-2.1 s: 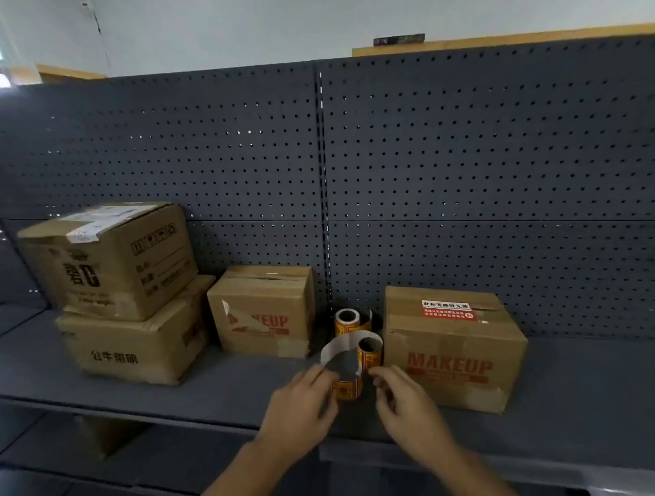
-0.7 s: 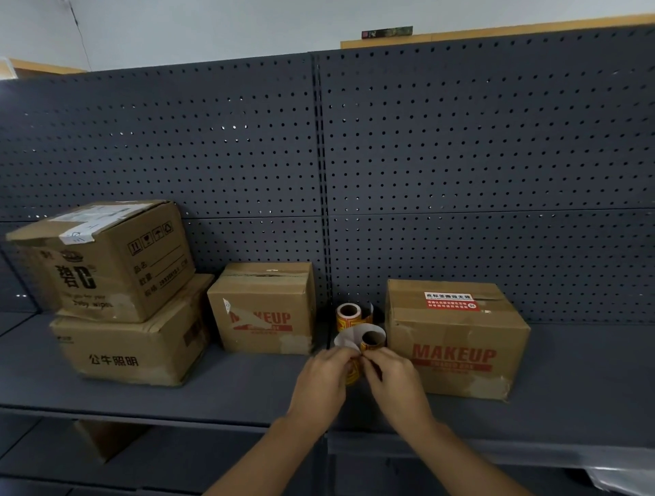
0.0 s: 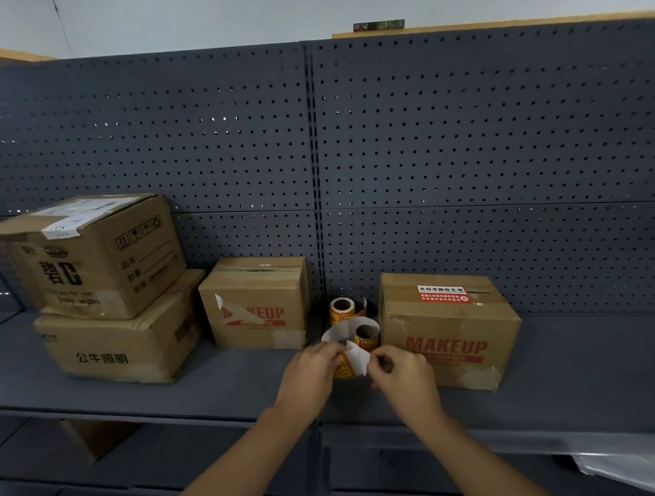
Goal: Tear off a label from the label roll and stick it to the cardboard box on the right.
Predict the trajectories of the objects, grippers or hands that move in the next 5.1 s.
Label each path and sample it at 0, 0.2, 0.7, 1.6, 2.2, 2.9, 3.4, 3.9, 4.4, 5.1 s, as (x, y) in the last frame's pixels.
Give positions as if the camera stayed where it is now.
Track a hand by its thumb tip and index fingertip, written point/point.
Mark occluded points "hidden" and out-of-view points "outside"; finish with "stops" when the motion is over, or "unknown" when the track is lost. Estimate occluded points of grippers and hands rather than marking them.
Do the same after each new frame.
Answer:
yellow label roll with loose backing strip: (353, 341) (354, 340) (359, 348) (399, 361) stops
yellow and red fragile sticker: (358, 358) (370, 360) (390, 359) (395, 336) (406, 344) (428, 335) (445, 329) (491, 318) (522, 347) (495, 296)
left hand: (336, 355)/(345, 343) (336, 354)/(342, 347) (334, 358)/(342, 347) (388, 356)/(391, 343) (390, 340)/(395, 333) (401, 323)/(386, 290) (434, 334)/(429, 325) (428, 320)/(402, 287) (421, 348)/(402, 322) (414, 304)/(395, 315)
right hand: (372, 359)/(367, 364) (385, 360)/(380, 366) (411, 361)/(405, 366) (393, 351)/(387, 351) (419, 348)/(420, 348) (443, 328)/(444, 330) (461, 330)/(465, 330) (507, 327)/(510, 331) (536, 352)/(537, 359) (505, 298)/(494, 303)

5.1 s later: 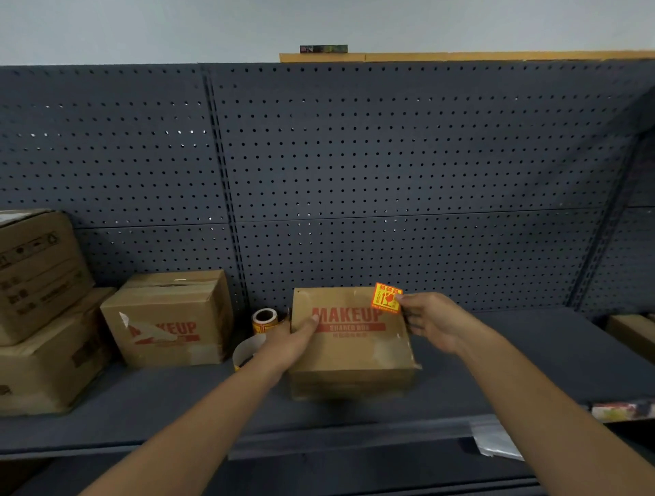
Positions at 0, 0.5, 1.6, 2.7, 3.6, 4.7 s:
yellow and red fragile sticker: (387, 298) (387, 302) (384, 311) (386, 338) stops
left hand: (317, 310)/(306, 322) (315, 317)/(294, 312) (373, 309)/(376, 310) (378, 335)/(375, 339) (381, 335)/(373, 332) (374, 336)/(365, 314)
right hand: (394, 299)/(387, 304) (392, 304)/(386, 310) (394, 306)/(400, 310) (393, 332)/(399, 336) (400, 336)/(401, 340) (386, 336)/(402, 339)

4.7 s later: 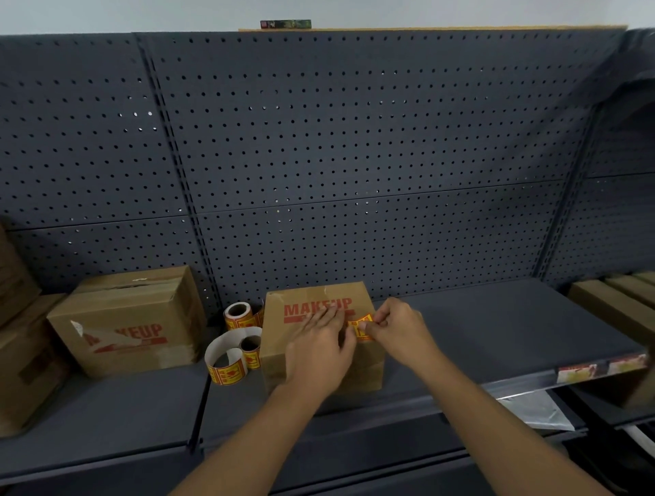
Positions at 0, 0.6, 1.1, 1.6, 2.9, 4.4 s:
MAKEUP cardboard box with shipping label: (321, 339) (321, 339) (321, 339) (321, 339) (322, 339) (326, 322)
left hand: (350, 323)/(340, 301) (349, 311)/(339, 303) (351, 311)/(335, 297) (347, 311)/(337, 296) (310, 314)/(304, 299) (283, 297)/(293, 296)
right hand: (361, 322)/(378, 323) (365, 305)/(379, 326) (367, 309)/(378, 324) (368, 308)/(375, 322) (374, 308)/(371, 327) (319, 278)/(317, 275)

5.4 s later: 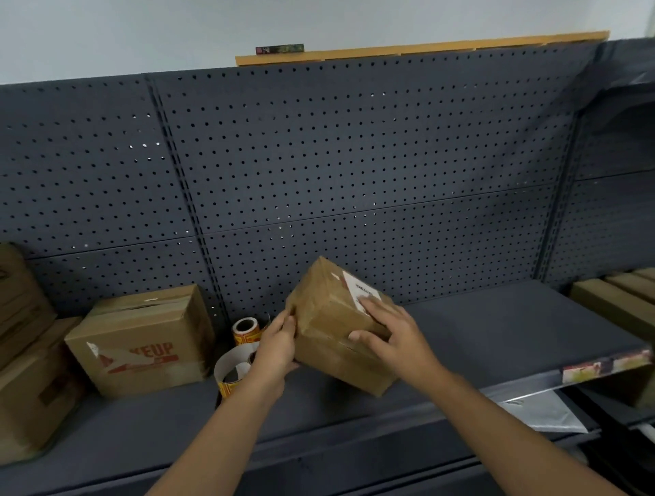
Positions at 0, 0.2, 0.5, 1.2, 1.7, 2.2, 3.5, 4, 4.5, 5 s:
yellow label roll with loose backing strip: (234, 370) (234, 370) (234, 370) (253, 362) (247, 368) (239, 381) (235, 365) (245, 369) stops
MAKEUP cardboard box with shipping label: (343, 326) (348, 335) (346, 340) stops
left hand: (290, 313)/(294, 302) (285, 322)/(290, 329) (309, 327)/(287, 319) (255, 358)/(259, 342) (237, 385)/(241, 375) (248, 361)/(250, 361) (243, 349)/(247, 366) (249, 366)/(254, 360) (249, 362)/(260, 357) (245, 364)/(256, 353)
right hand: (351, 332)/(359, 295) (342, 351)/(343, 310) (332, 365)/(337, 321) (320, 322)/(312, 312) (272, 338)/(266, 331) (249, 353)/(246, 346) (248, 364)/(243, 352) (254, 357)/(252, 349) (250, 349)/(251, 351) (255, 345)/(262, 357)

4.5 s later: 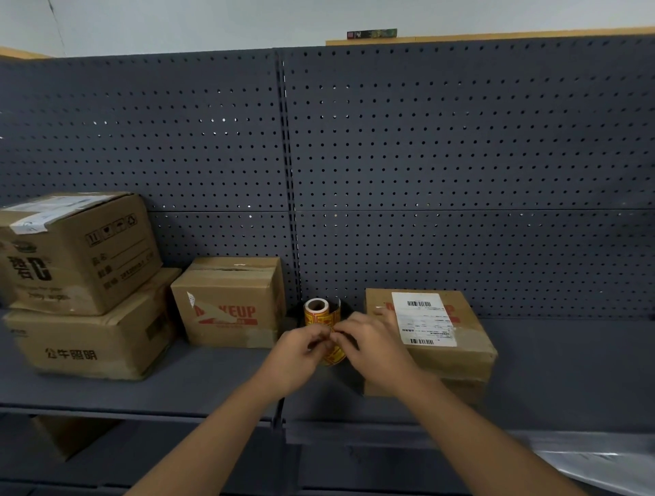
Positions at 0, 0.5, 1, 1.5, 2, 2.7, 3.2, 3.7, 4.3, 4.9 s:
yellow label roll with loose backing strip: (332, 349) (326, 350) (323, 350) (327, 351) (310, 351) stops
yellow and red fragile sticker: hidden (334, 339) (339, 336) (374, 318) (372, 308) (384, 311) (398, 320) (412, 302) (440, 308) (472, 312)
left hand: (329, 342)/(339, 340) (323, 343)/(335, 334) (319, 342)/(327, 337) (318, 357)/(329, 330) (349, 302)/(363, 302) (371, 314)/(366, 298) (391, 307)/(396, 294) (399, 298)/(399, 296) (418, 299)/(411, 295) (467, 304)/(451, 296)
right hand: (335, 330)/(332, 332) (340, 328)/(342, 341) (356, 324)/(356, 333) (389, 311)/(387, 327) (386, 310)/(381, 311) (397, 305)/(396, 298) (401, 307)/(400, 289) (419, 311)/(416, 307) (451, 312)/(448, 310) (487, 312)/(499, 308)

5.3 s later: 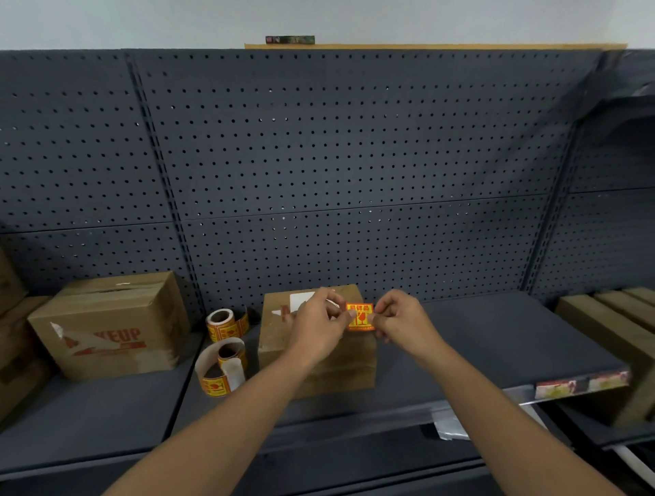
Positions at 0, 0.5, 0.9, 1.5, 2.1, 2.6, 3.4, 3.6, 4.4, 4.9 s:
yellow and red fragile sticker: (359, 317) (356, 323) (356, 321) (359, 324) (357, 326) stops
left hand: (353, 307)/(342, 306) (349, 314)/(344, 306) (349, 318)/(344, 302) (346, 319)/(345, 305) (349, 325)/(349, 311) (349, 327)/(349, 310) (348, 311)/(332, 297) (343, 312)/(330, 296) (338, 315)/(329, 296) (344, 325)/(334, 302)
right hand: (372, 318)/(379, 314) (365, 323)/(372, 319) (363, 322)/(371, 319) (369, 327)/(374, 324) (360, 327)/(370, 324) (360, 330)/(370, 324) (357, 320)/(374, 326) (362, 321)/(366, 324) (372, 315)/(368, 330) (362, 321)/(353, 328)

